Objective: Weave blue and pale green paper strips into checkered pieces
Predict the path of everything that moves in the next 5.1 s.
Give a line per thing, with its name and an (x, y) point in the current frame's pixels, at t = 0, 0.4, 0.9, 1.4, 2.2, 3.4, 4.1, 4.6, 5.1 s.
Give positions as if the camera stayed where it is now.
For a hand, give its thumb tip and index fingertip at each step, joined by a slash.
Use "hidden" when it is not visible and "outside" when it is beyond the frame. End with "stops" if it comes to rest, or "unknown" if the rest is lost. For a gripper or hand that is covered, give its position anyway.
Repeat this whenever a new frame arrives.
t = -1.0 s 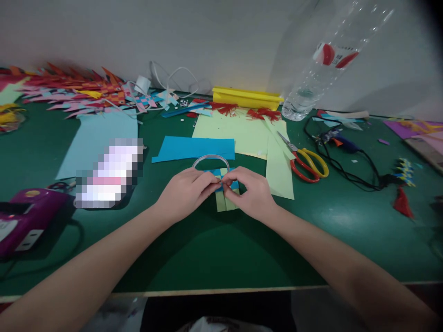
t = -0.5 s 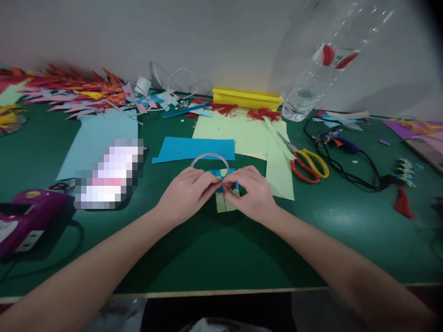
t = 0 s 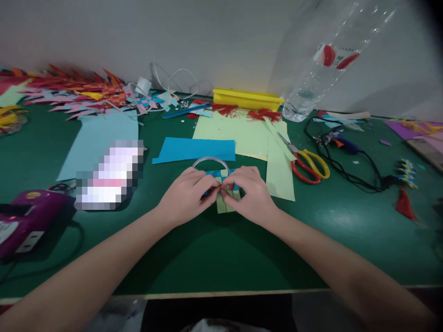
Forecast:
thin white tape roll: (210, 171) (212, 173) (214, 181) (194, 155) (178, 154) stops
left hand: (217, 189)/(216, 190) (216, 189)/(215, 193) (216, 193)/(215, 197) (191, 161)/(191, 164) (191, 163)/(188, 164) (212, 189)/(229, 186) (212, 188)/(227, 183) (214, 189)/(224, 188) (215, 190)/(225, 187)
right hand: (225, 188)/(225, 191) (224, 188)/(226, 194) (226, 200)/(223, 202) (221, 207)/(223, 210) (225, 190)/(222, 191) (240, 172)/(240, 158) (239, 186)/(238, 170) (238, 187)/(236, 175) (237, 190)/(234, 178)

